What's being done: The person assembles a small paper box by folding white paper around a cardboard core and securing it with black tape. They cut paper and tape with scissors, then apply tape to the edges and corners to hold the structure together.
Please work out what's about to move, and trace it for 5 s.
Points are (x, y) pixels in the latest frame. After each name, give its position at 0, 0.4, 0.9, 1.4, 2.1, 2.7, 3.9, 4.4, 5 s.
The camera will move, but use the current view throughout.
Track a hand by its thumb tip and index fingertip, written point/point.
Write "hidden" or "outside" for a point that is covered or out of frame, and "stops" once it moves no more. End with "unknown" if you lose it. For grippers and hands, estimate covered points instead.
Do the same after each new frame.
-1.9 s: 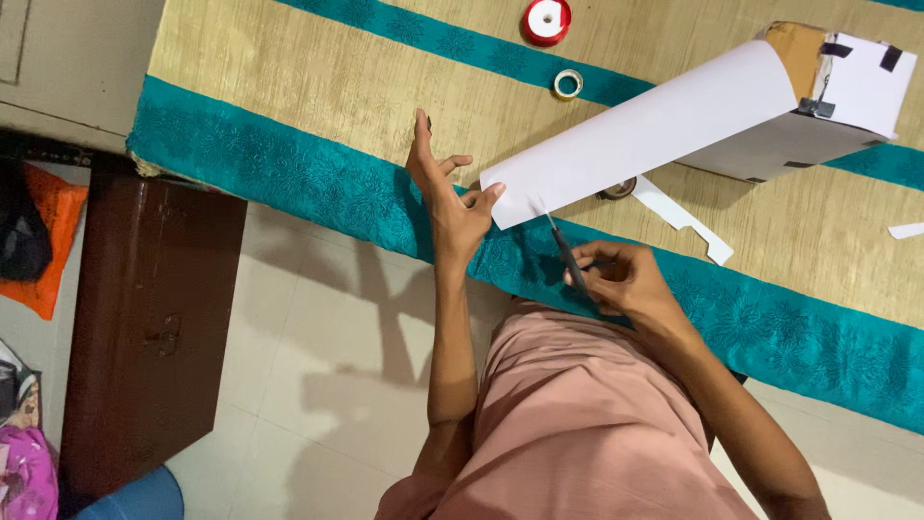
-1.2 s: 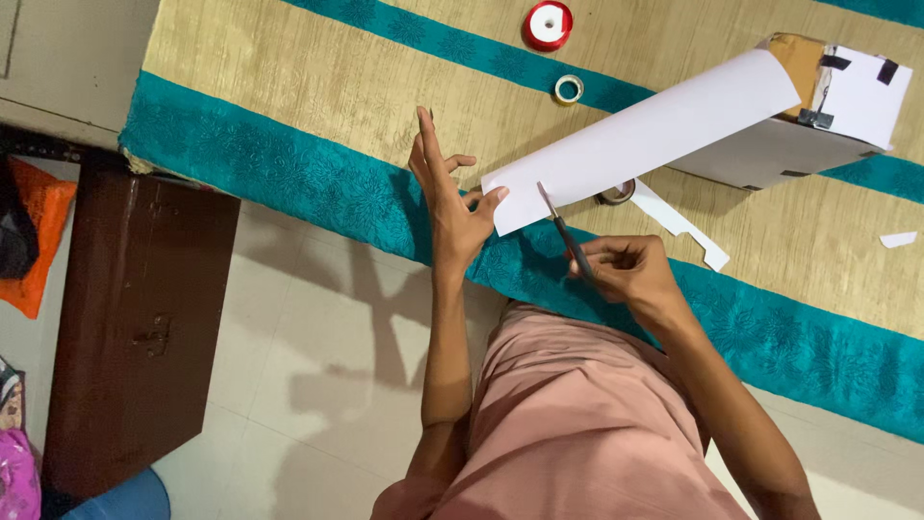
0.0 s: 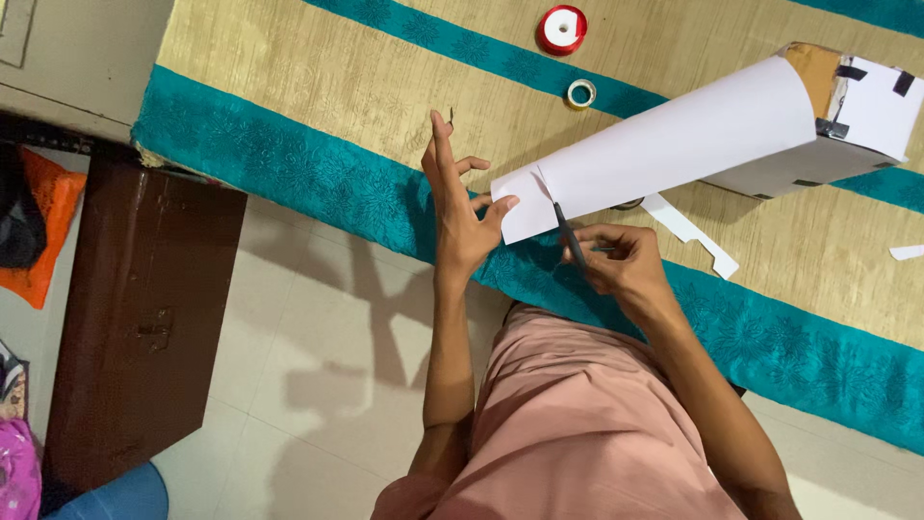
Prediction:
red and black scissors: (566, 228) (561, 221) (558, 216) (558, 225) (619, 271) stops
long curled white paper sheet: (657, 146) (657, 148) (662, 148) (634, 96) stops
small white paper square: hidden hidden (521, 206) (519, 221) (621, 177) (894, 107) (919, 48) (909, 77) (884, 69)
small black tape piece: (450, 116) (451, 118) (463, 116) (488, 92) (543, 36) outside hidden outside outside
left hand: (520, 199)/(435, 117) (519, 205)/(441, 118) (525, 216)/(456, 124) (516, 222)/(446, 136) (607, 178)/(474, 72) (854, 102)/outside (872, 38)/outside (851, 44)/outside (829, 52)/outside
right hand: (574, 251)/(567, 243) (570, 245)/(565, 241) (567, 239)/(560, 234) (566, 236)/(560, 240) (805, 185)/(842, 176) (763, 150)/(753, 151) (913, 77)/(923, 69) (891, 107)/(906, 79) (843, 143)/(863, 61)

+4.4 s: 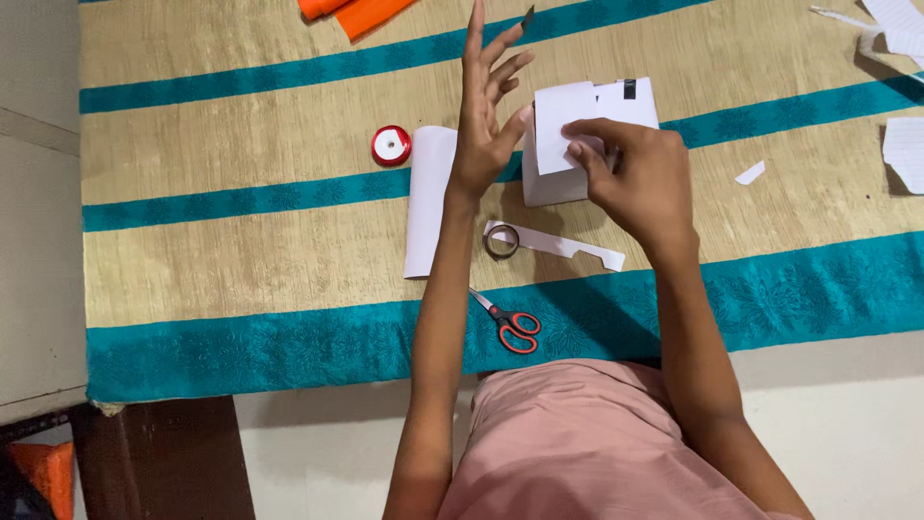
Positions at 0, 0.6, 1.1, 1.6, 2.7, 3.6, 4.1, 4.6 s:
small white paper square: (566, 127) (555, 126) (558, 123) (557, 122) (568, 126) (557, 136) (556, 143) (549, 156)
paper-covered cardboard box: (591, 140) (591, 140) (591, 140) (588, 141) (586, 145) (578, 149) (576, 157) (566, 163)
small black tape piece: (528, 17) (521, 28) (516, 23) (565, 32) (575, 38) (576, 93) (572, 106) (581, 113)
left hand: (536, 117)/(476, 28) (528, 126)/(468, 31) (544, 131)/(480, 33) (546, 132)/(534, 38) (569, 139)/(507, 45) (570, 151)/(536, 58) (579, 195)/(544, 78) (566, 196)/(520, 94)
right hand: (569, 147)/(566, 128) (571, 174)/(538, 129) (568, 172)/(561, 124) (580, 153)/(580, 125) (594, 35)/(594, 27) (589, 96)/(591, 92) (586, 110)/(587, 100) (596, 113)/(601, 99)

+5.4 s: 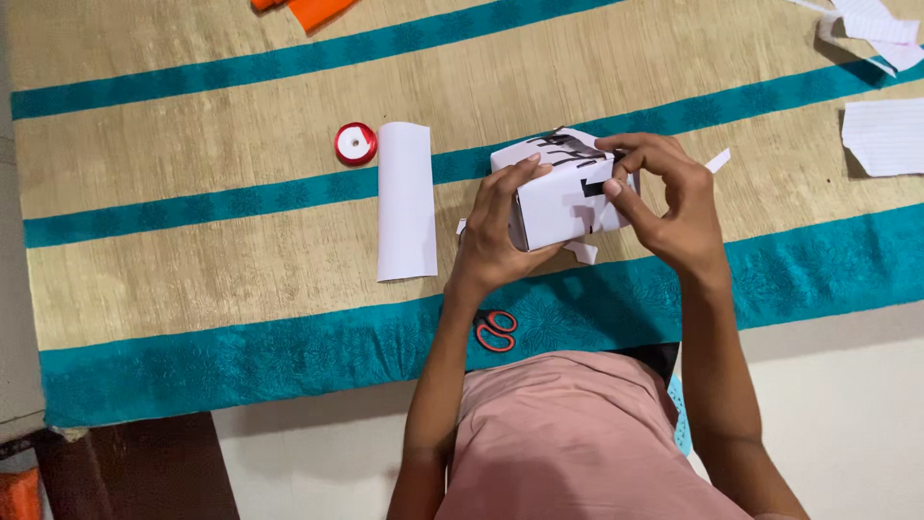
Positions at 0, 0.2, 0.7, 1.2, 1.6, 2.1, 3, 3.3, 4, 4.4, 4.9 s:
small white paper square: (553, 211) (557, 215) (552, 231) (541, 238) (542, 242) (546, 236) (535, 180) (530, 133) (538, 121) stops
paper-covered cardboard box: (563, 191) (567, 191) (570, 199) (558, 202) (559, 203) (563, 199) (558, 169) (555, 135) stops
black tape roll: (480, 245) (480, 245) (480, 245) (480, 245) (480, 245) (480, 245) (480, 245) (480, 245) (476, 241) (481, 245) (490, 261)
small black tape piece: (593, 188) (590, 189) (588, 196) (567, 209) (564, 208) (561, 207) (547, 152) (527, 92) hidden hidden hidden
left hand: (564, 244)/(536, 159) (560, 247)/(537, 171) (563, 264)/(550, 198) (555, 268)/(546, 206) (549, 276)/(558, 214) (543, 272)/(557, 215) (553, 228)/(505, 143) (543, 173)/(504, 90) (447, 259)/(449, 242) (470, 261)/(457, 250) (470, 260)/(469, 257)
right hand: (603, 185)/(616, 182) (600, 191)/(616, 187) (589, 188)/(573, 178) (569, 205)/(574, 201) (572, 206)/(576, 187) (565, 198)/(570, 150) (590, 244)/(611, 127) (585, 218)/(640, 121) (532, 278)/(510, 249) (485, 270)/(477, 246) (496, 270)/(493, 256)

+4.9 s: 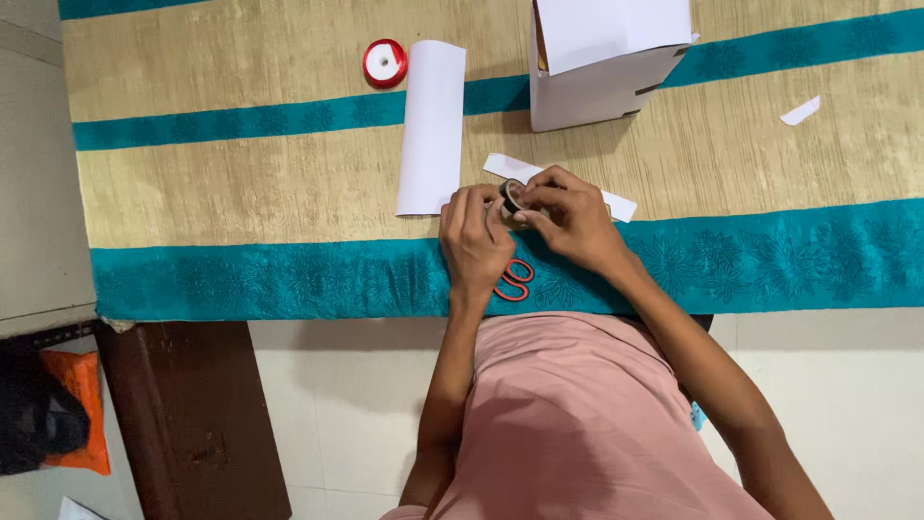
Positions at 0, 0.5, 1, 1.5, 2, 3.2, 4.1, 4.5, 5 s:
red and black scissors: (507, 273) (507, 273) (507, 273) (507, 273) (491, 265) (543, 200) (570, 251) stops
black tape roll: (513, 199) (509, 214) (507, 231) (465, 186) (447, 171) (474, 171) (510, 192) (524, 201) (524, 201)
small black tape piece: hidden hidden hidden hidden hidden (492, 182) (554, 171) (581, 195) (666, 143)
left hand: (496, 201)/(495, 197) (480, 203)/(483, 198) (473, 201)/(471, 199) (462, 189)/(458, 188) (435, 169)/(440, 163) (452, 188)/(470, 169) (530, 190)/(537, 170) (577, 214)/(577, 214) (553, 112)/(560, 76)
right hand: (523, 215)/(522, 199) (525, 230)/(522, 212) (532, 252)/(516, 237) (520, 253)/(531, 223) (514, 300)/(520, 272) (561, 210)/(576, 186) (607, 169)/(586, 205) (584, 191)/(582, 203) (674, 134)/(671, 136)

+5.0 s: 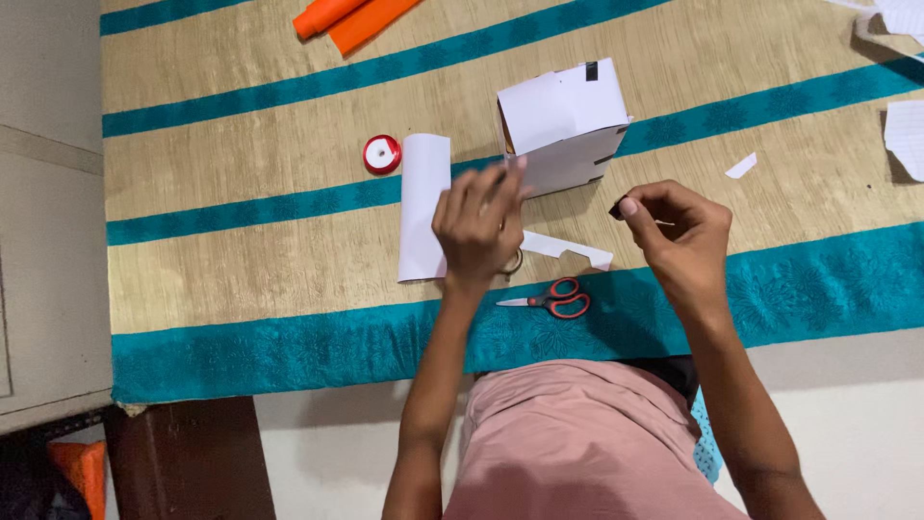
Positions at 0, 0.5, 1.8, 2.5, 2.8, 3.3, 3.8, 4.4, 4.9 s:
left hand: (523, 190)/(524, 163) (507, 176)/(529, 150) (540, 166)/(534, 138) (538, 167)/(534, 141) (538, 168)/(536, 142) (540, 167)/(538, 142) stops
right hand: (623, 202)/(622, 204) (613, 204)/(612, 206) (569, 185)/(551, 148) (559, 166)/(555, 153) (552, 162)/(549, 157) (560, 168)/(553, 163) (562, 167)/(557, 163) (562, 162)/(550, 162) (557, 155)/(547, 156)

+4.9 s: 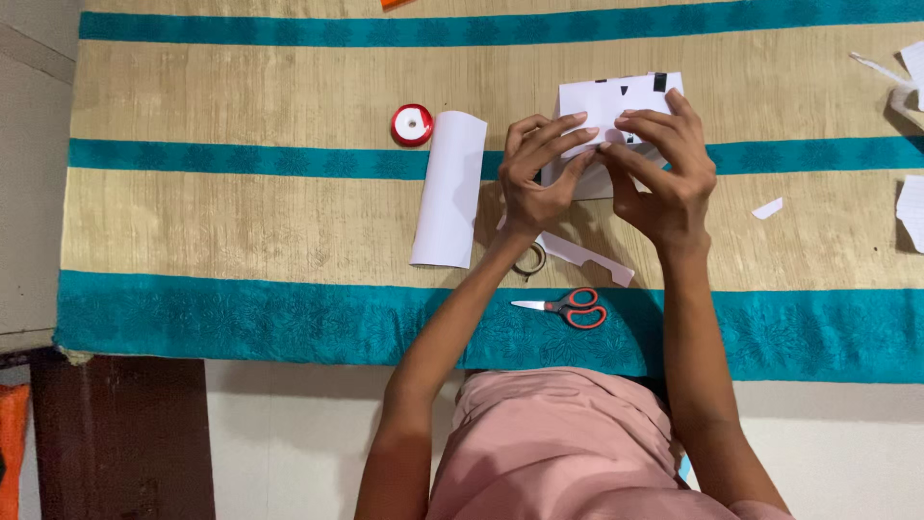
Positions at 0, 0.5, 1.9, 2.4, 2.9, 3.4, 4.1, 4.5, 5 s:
right hand: (608, 148)/(601, 148) (618, 163)/(622, 154) (612, 159)/(610, 152) (592, 158)/(605, 154) (623, 154)/(630, 132) (620, 158)/(622, 154) (608, 166)/(617, 161) (608, 151)/(617, 154) (618, 152)/(621, 151)

